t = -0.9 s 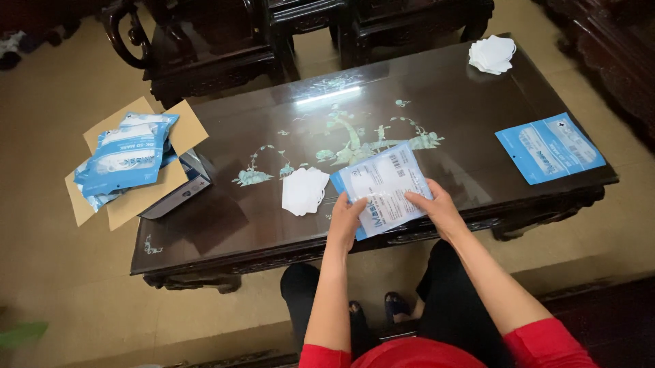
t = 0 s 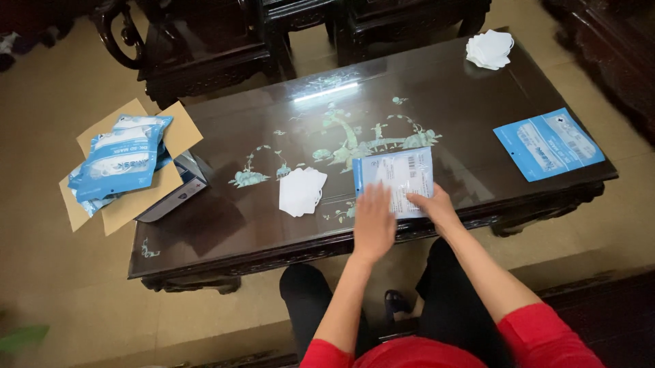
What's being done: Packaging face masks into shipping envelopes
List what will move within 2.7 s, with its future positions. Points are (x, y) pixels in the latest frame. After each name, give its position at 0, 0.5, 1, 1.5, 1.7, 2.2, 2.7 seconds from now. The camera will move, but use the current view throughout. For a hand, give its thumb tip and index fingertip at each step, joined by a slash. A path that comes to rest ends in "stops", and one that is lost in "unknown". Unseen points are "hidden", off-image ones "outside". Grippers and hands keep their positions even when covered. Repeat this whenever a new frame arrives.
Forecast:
white folded face mask: (301, 191) (301, 191) (297, 194) (317, 200) (343, 216) (342, 214) (348, 190)
left hand: (390, 214)/(390, 188) (379, 205)/(379, 189) (285, 204)/(278, 204) (304, 193)/(303, 187) (340, 202)/(339, 191) (347, 215)/(347, 208) (351, 187)/(341, 186)
right hand: (400, 196)/(412, 187) (393, 206)/(388, 190) (390, 211)/(387, 192) (379, 194)/(379, 177) (350, 209)/(351, 193) (355, 212)/(356, 211) (361, 204)/(377, 205)

